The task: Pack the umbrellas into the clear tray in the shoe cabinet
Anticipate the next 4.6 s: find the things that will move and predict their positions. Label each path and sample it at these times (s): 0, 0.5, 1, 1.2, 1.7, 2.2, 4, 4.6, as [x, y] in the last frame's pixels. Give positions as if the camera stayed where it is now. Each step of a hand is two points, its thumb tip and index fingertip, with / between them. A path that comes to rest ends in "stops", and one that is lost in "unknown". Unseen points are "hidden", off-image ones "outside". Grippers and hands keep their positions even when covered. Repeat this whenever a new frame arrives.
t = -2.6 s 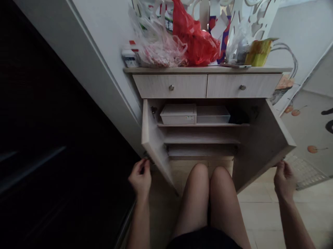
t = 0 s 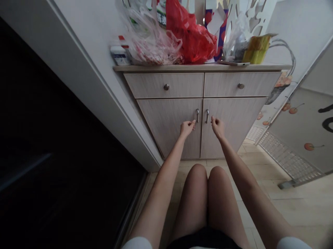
left cabinet door: [173, 128] [173, 128] [173, 128] [173, 128] [173, 130] [167, 137] [121, 154] [119, 150]
right cabinet door: [231, 127] [231, 127] [231, 127] [231, 127] [233, 129] [237, 131] [281, 148] [286, 146]
left hand: [196, 120]/[195, 127] [184, 118]/[186, 131] [188, 118]/[190, 130] [197, 115]/[196, 122] [195, 122]/[198, 126] [175, 145]/[182, 146] [98, 177]/[93, 168] [199, 115]/[201, 117]
right hand: [213, 116]/[212, 124] [220, 118]/[218, 130] [217, 118]/[213, 129] [210, 115]/[208, 118] [210, 123]/[209, 125] [226, 139]/[225, 141] [322, 164]/[313, 151] [227, 116]/[226, 116]

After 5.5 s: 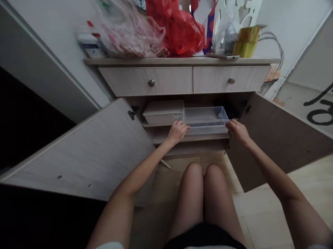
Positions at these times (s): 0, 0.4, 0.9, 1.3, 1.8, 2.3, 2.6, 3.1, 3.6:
clear plastic tray: [205, 121] [204, 146] [204, 157] stops
navy blue folded umbrella: hidden hidden hidden hidden [219, 107] [219, 110] [216, 118] [206, 147] [203, 148]
left hand: [189, 130]/[190, 129] [186, 160]/[188, 159] [184, 160]/[183, 154] [181, 155]/[183, 152] stops
right hand: [227, 126]/[226, 127] [230, 155]/[227, 156] [227, 164]/[225, 165] [222, 144]/[222, 142] [218, 114]/[220, 112] [218, 116]/[223, 113] [223, 119]/[224, 120] [218, 145]/[218, 143] [217, 148]/[214, 145]

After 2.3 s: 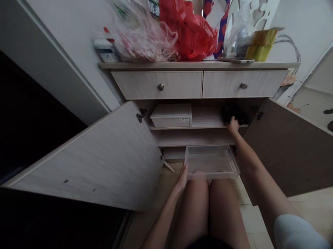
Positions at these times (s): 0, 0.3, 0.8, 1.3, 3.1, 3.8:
navy blue folded umbrella: [228, 115] [225, 123] [214, 155] [210, 155] stops
black patterned folded umbrella: hidden [235, 114] [235, 114] [235, 114] [222, 125] [209, 163]
right hand: [226, 120]/[232, 118] [233, 125]/[234, 125] [228, 153]/[227, 150] [225, 155]/[221, 152] [232, 133]/[233, 134] [228, 161]/[223, 158]

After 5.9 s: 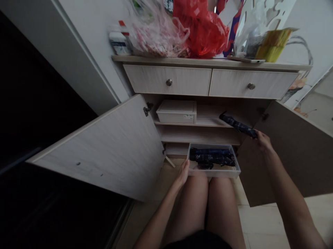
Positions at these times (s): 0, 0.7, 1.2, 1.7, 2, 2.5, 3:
dark floral folded umbrella: [239, 127] [212, 165] [213, 166] hidden hidden hidden hidden
left hand: [188, 158]/[190, 157] [187, 158]/[189, 156] [189, 158]/[191, 156] [179, 139]/[179, 140] [162, 109]/[157, 112] [164, 113]/[164, 115] [162, 114]/[164, 118]
right hand: [255, 130]/[252, 130] [231, 165]/[227, 163] [235, 153]/[233, 152] [233, 160]/[227, 161] [234, 160]/[228, 162] [234, 159]/[228, 162] [239, 161]/[235, 161]

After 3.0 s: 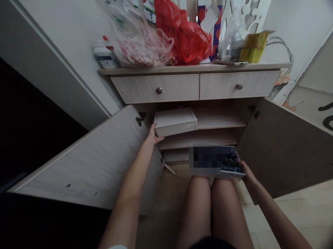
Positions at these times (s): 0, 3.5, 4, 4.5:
white plastic box: [175, 122] [200, 118] [198, 114] [198, 113]
left hand: [156, 123]/[159, 126] [184, 126]/[183, 125] [184, 120]/[183, 119] [184, 116]/[184, 117]
right hand: [238, 161]/[233, 161] [217, 124]/[218, 122] [214, 118]/[215, 118] [212, 114]/[214, 115]

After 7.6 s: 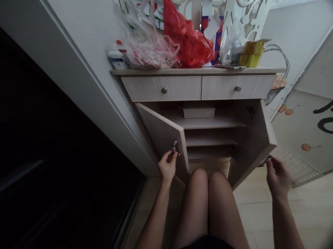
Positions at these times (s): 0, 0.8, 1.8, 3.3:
left cabinet door: [164, 140] [171, 135] [172, 130] [171, 130]
right cabinet door: [255, 145] [231, 132] [230, 127] [230, 128]
left hand: [176, 152]/[174, 152] [194, 134]/[193, 133] [197, 124]/[196, 123] [192, 125]/[192, 118]
right hand: [267, 160]/[266, 157] [214, 130]/[214, 130] [205, 118]/[206, 120] [211, 124]/[209, 117]

